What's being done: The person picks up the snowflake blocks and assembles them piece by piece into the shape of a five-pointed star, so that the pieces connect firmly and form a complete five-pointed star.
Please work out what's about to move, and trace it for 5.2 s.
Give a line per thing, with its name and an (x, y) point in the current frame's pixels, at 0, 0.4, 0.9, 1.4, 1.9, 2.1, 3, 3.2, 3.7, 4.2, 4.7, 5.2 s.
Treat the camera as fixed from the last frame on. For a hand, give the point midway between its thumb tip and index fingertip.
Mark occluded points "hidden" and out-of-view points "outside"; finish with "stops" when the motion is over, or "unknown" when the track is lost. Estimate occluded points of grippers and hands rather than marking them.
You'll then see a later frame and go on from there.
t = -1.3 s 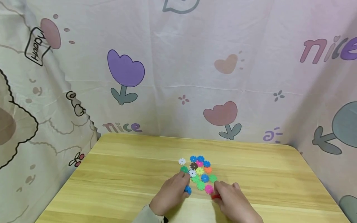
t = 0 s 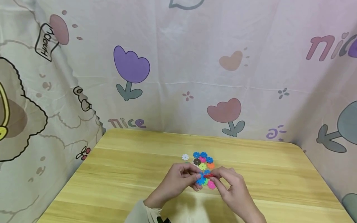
blue snowflake block: (201, 180) (201, 183) (202, 181) (200, 174) (198, 174) stops
red snowflake block: (209, 176) (209, 179) (208, 179) (204, 182) (200, 182) (200, 183) (201, 178) stops
pink snowflake block: (211, 185) (211, 185) (211, 185) (211, 185) (211, 183) (211, 182) (206, 170) (206, 169) (205, 171) (205, 172) stops
left hand: (199, 177) (200, 180) (200, 178) (198, 173) (197, 172) (196, 171) stops
right hand: (207, 180) (206, 183) (206, 185) (216, 178) (209, 185) (207, 187) (203, 176) (204, 175) (203, 176) (203, 177) (201, 179) (200, 179)

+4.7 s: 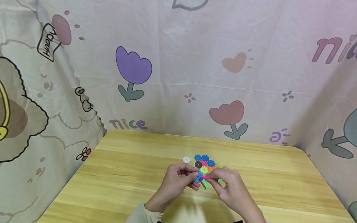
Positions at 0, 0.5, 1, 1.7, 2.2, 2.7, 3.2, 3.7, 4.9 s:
blue snowflake block: (199, 177) (199, 176) (174, 168) (171, 177) (172, 181) (172, 181) (172, 181) hidden hidden
red snowflake block: (203, 185) (203, 183) (173, 176) (167, 184) (166, 182) (166, 182) hidden hidden hidden
pink snowflake block: (205, 177) (205, 177) (178, 173) (173, 182) (169, 186) hidden hidden hidden hidden
light green snowflake block: (220, 180) (220, 180) (220, 180) (220, 180) (220, 180) (217, 176) (215, 180) (198, 174) (187, 165)
left hand: (196, 176) (195, 175) (173, 167) (167, 176) (167, 172) (178, 165) (181, 167) (191, 176) (184, 169)
right hand: (203, 183) (202, 183) (212, 174) (214, 172) (215, 175) (215, 178) (214, 185) (198, 180) (200, 190)

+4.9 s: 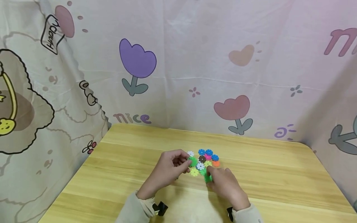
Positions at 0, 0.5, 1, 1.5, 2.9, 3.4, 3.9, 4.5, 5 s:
light green snowflake block: (193, 162) (194, 163) (195, 165) (196, 164) (200, 167) (198, 166) (199, 167) (199, 167) (192, 160)
light green snowflake block: (208, 178) (209, 181) (208, 164) (205, 163) (206, 166) (205, 165) (205, 166) (205, 167) (191, 155)
blue snowflake block: (213, 172) (213, 172) (213, 172) (213, 172) (213, 172) (213, 172) (213, 171) (213, 175) (213, 162)
left hand: (188, 164) (190, 166) (192, 164) (192, 164) (196, 167) (193, 164) (194, 165) (195, 165) (187, 158)
right hand: (204, 185) (204, 186) (207, 171) (203, 168) (204, 169) (210, 171) (210, 174) (210, 179) (211, 168)

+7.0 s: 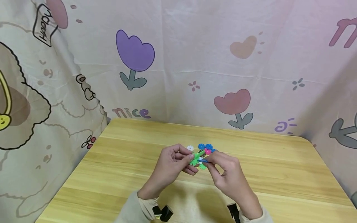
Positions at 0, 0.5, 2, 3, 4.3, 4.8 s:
light green snowflake block: (195, 160) (196, 160) (148, 160) hidden (145, 160) (145, 160)
light green snowflake block: (200, 154) (202, 155) (149, 164) hidden (143, 165) (143, 165)
blue snowflake block: (204, 161) (203, 160) (144, 163) hidden (140, 162) (140, 162)
blue snowflake block: (214, 151) (214, 151) (214, 151) (214, 151) (217, 162) (217, 164)
left hand: (191, 158) (192, 157) (147, 156) (173, 152) (190, 161) (191, 163)
right hand: (200, 165) (200, 164) (213, 155) (219, 158) (214, 165) (214, 167)

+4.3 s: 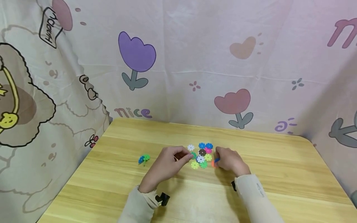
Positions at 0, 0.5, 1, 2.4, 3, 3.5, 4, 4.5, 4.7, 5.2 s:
blue snowflake block: (217, 160) (217, 162) (213, 158) (201, 164) stops
orange snowflake block: (213, 164) (213, 164) (213, 164) (212, 166) (212, 154) (208, 155) (208, 157) (206, 160) stops
left hand: (190, 159) (191, 161) (193, 163) (196, 165) (196, 165) (198, 163) (198, 164) (197, 167) (198, 167) (200, 161)
right hand: (214, 164) (214, 166) (209, 164) (211, 169) (207, 160) (206, 159) (205, 159) (202, 161) (202, 162) (201, 157)

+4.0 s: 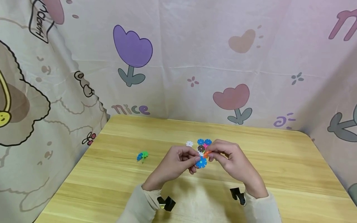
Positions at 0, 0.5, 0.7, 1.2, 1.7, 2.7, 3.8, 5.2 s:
blue snowflake block: (201, 162) (200, 165) (200, 165) (200, 164) (193, 158) (193, 160) (196, 156) (194, 157)
orange snowflake block: (206, 154) (204, 157) (203, 158) (203, 156) (196, 150) (195, 150) (193, 147) (191, 149)
yellow snowflake block: (206, 154) (206, 154) (206, 154) (206, 154) (206, 154) (208, 150) (201, 152) (199, 152)
left hand: (197, 161) (196, 164) (197, 164) (199, 158) (192, 153) (190, 155) stops
right hand: (204, 157) (201, 159) (201, 159) (199, 154) (212, 152) (203, 155) (201, 159) (198, 159)

